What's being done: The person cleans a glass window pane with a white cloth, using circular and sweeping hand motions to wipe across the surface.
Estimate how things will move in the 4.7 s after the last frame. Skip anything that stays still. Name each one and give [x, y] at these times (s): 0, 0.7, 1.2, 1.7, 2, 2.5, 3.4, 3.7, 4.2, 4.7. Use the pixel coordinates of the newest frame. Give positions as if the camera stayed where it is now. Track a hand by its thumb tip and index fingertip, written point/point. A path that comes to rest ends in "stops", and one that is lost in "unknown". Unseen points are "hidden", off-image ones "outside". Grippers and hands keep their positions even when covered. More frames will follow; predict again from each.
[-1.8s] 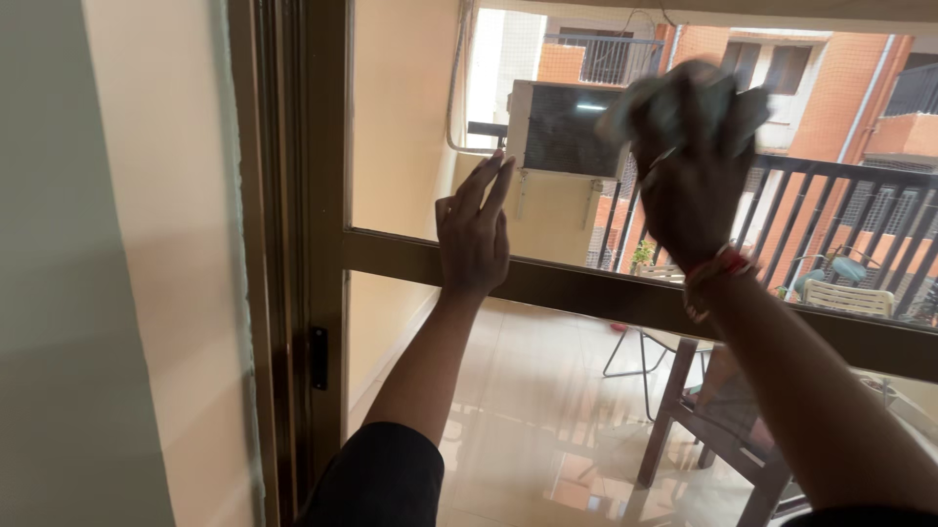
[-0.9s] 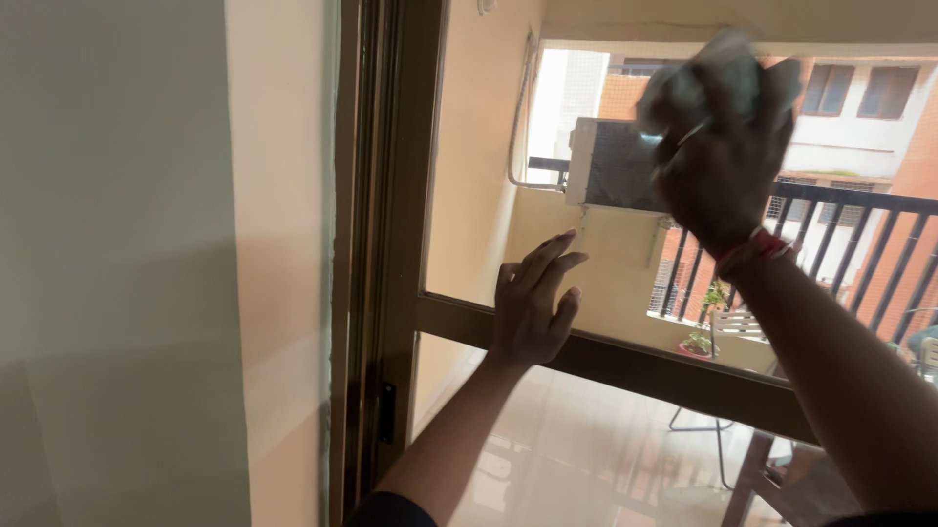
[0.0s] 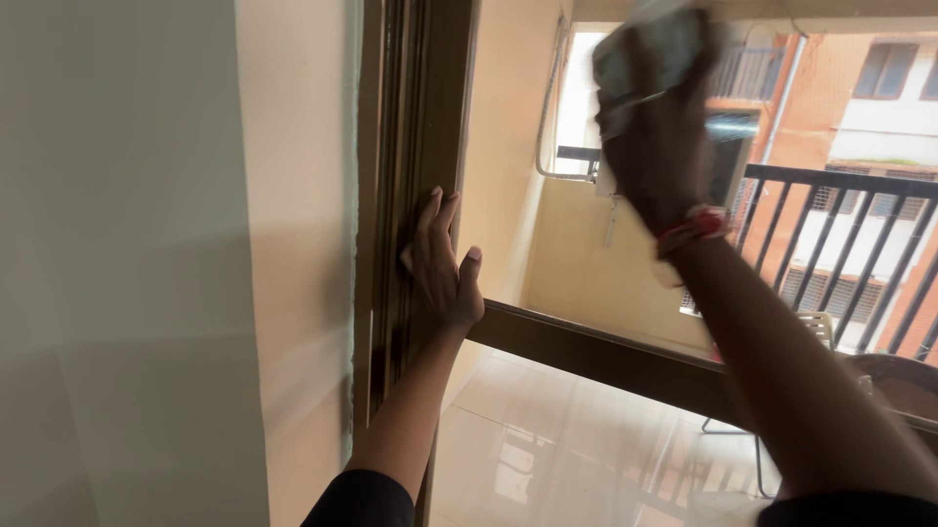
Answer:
white cloth: [654, 56] [513, 180] [621, 248] [716, 324] [776, 284] [830, 68] [847, 81] [575, 187] [636, 115] [551, 264]
left hand: [473, 245]/[450, 195] [441, 243]/[433, 199] [444, 244]/[442, 208] [606, 248]/[595, 210] [684, 284]/[669, 230] [705, 310]/[680, 265] [708, 322]/[690, 311] [702, 343]/[687, 310] [568, 286]/[563, 275] [508, 273]/[504, 257]
right hand: [613, 100]/[629, 37] [508, 237]/[488, 219] [631, 273]/[599, 262] [723, 355]/[701, 325] [752, 323]/[734, 302] [762, 103]/[778, 73] [779, 132]/[792, 90] [582, 241]/[565, 224] [601, 169]/[613, 97] [567, 330]/[558, 295]

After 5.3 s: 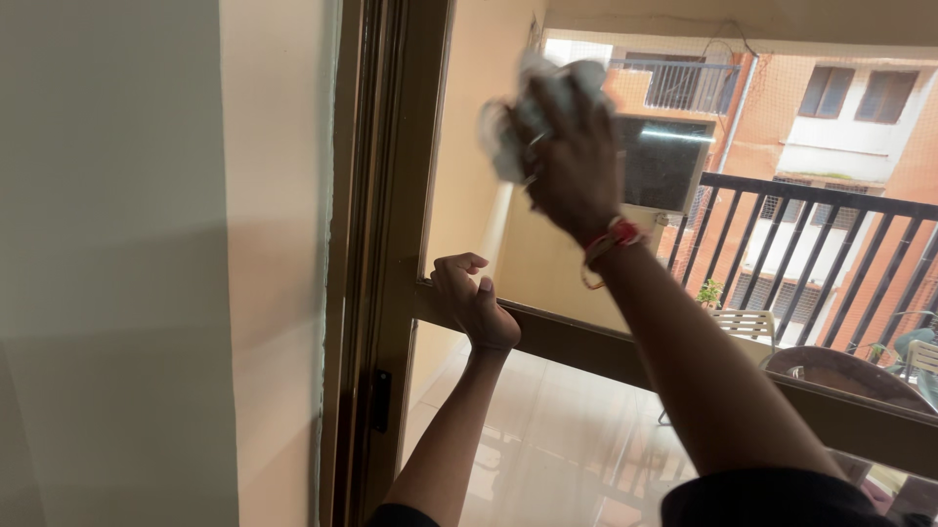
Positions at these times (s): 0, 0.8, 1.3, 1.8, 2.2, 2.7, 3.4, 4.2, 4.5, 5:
white cloth: [539, 114] [781, 205] outside outside outside outside outside outside [922, 223] [928, 231]
left hand: [483, 276]/[485, 266] [537, 264]/[524, 271] [790, 299]/[755, 299] [818, 327]/[780, 305] [812, 324]/[772, 309] [818, 323]/[778, 311] [801, 334]/[774, 337] [787, 333]/[760, 337] [776, 332]/[756, 332] [787, 322]/[767, 324]
right hand: [525, 138]/[519, 99] [742, 237]/[744, 213] outside [917, 195]/outside outside outside outside [860, 255]/[915, 220] [834, 267]/[902, 222] [838, 269]/[899, 237]

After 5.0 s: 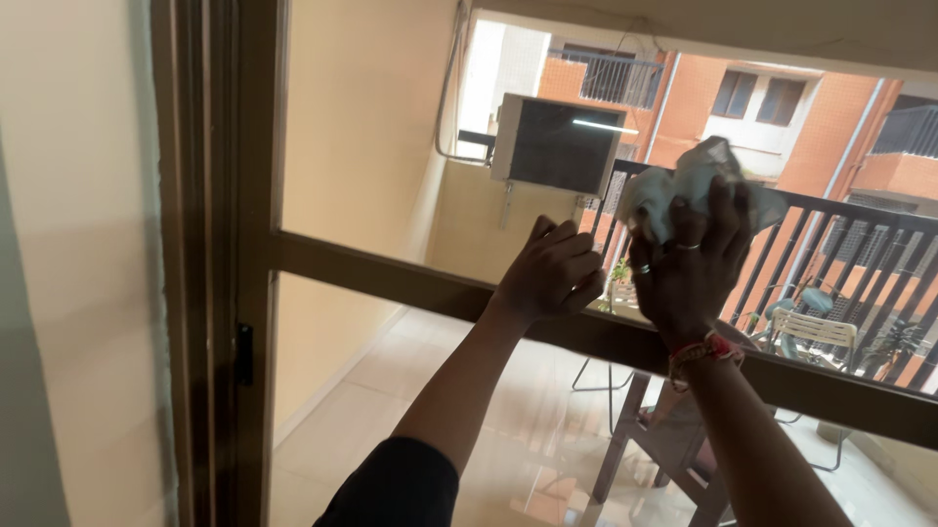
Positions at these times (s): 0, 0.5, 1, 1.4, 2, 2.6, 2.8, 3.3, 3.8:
white cloth: [698, 193] [704, 210] [691, 209] [688, 214] [694, 216] [693, 221] [694, 229] [696, 225] [641, 245]
left hand: [599, 271]/[585, 274] [611, 286]/[590, 287] [600, 289]/[569, 288] [600, 293]/[568, 291] [601, 289]/[580, 288] [599, 293]/[579, 287] [590, 294]/[572, 286] [560, 276]/[546, 279] [562, 274]/[546, 271]
right hand: [640, 226]/[678, 197] [649, 239]/[688, 214] [638, 242]/[677, 216] [638, 246]/[675, 218] [648, 244]/[681, 217] [645, 252]/[691, 219] [646, 251]/[692, 216] [652, 248]/[662, 228] [591, 271]/[618, 252]

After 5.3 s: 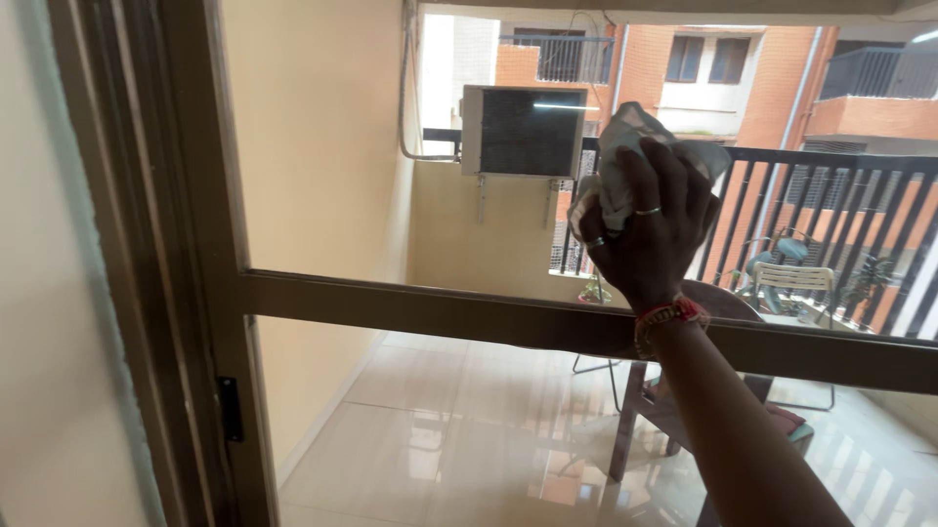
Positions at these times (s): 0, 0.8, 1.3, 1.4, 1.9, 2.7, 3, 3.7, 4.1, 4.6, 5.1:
white cloth: [645, 168] [648, 167] [668, 158] [662, 165] [671, 187] [721, 118] [630, 160] [644, 166] [614, 222] [624, 187] [643, 200]
left hand: [607, 334]/[591, 309] [572, 226]/[547, 208] [583, 228]/[553, 209] [585, 233]/[554, 216] [579, 238]/[550, 224] [576, 235]/[546, 229] [578, 235]/[545, 226] [564, 243]/[535, 243] stops
right hand: [593, 198]/[626, 152] [600, 192]/[636, 148] [620, 176]/[665, 139] [614, 180]/[662, 141] [643, 205]/[658, 181] [699, 133]/[718, 101] [598, 188]/[598, 150] [595, 199]/[613, 145] [580, 285]/[587, 211] [580, 227]/[615, 157] [589, 230]/[628, 191]

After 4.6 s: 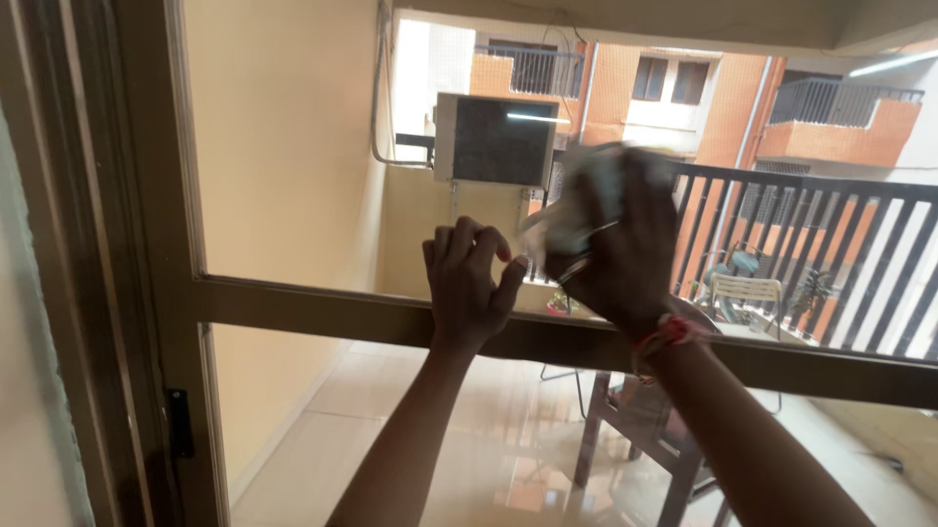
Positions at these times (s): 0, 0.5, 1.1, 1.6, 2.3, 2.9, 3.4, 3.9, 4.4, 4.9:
white cloth: [594, 202] [611, 215] [582, 229] [569, 229] [571, 234] [571, 246] [578, 253] [683, 255] [687, 241] [585, 232]
right hand: [551, 239]/[586, 173] [560, 243]/[598, 206] [544, 254]/[571, 228] [540, 252]/[570, 218] [538, 330]/[562, 263] [540, 279]/[549, 247] [531, 327]/[547, 243] [640, 266]/[655, 254] [655, 230]/[673, 228] [550, 244]/[555, 225]

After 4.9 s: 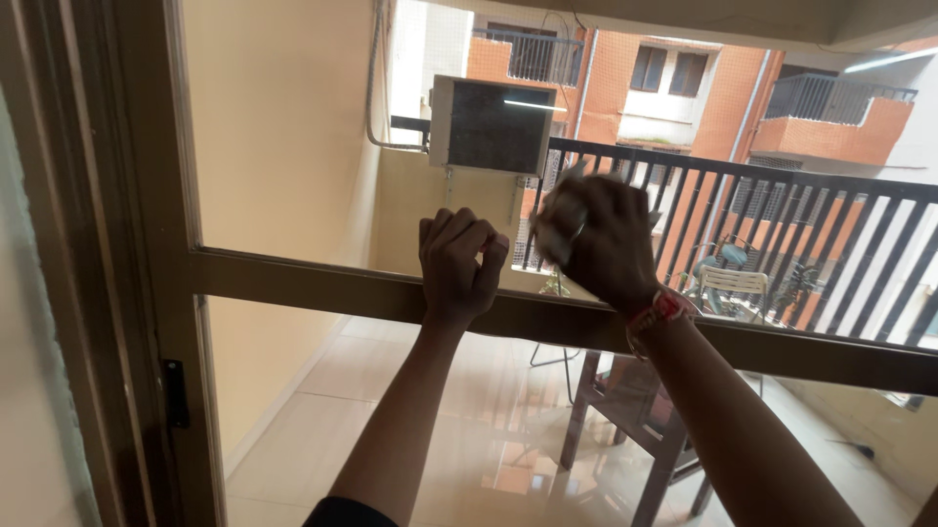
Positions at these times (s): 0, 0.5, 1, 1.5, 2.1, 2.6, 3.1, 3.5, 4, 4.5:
white cloth: [575, 217] [539, 238] [620, 168] [630, 209] [593, 223] [592, 213] [599, 216] [680, 217] [601, 215] [567, 246]
left hand: [500, 235]/[489, 252] [492, 237]/[484, 249] [500, 238]/[491, 256] [506, 243]/[493, 242] [516, 247]/[497, 241] [514, 245]/[499, 250] [511, 244]/[498, 265] [505, 238]/[498, 260] [541, 269]/[524, 246] [580, 315]/[583, 237]
right hand: [539, 228]/[545, 209] [511, 269]/[506, 246] [590, 175]/[602, 164] [593, 204]/[605, 205] [565, 230]/[574, 212] [539, 257]/[567, 215] [550, 240]/[576, 222] [648, 212]/[664, 203] [591, 256]/[581, 207] [564, 287]/[577, 258]

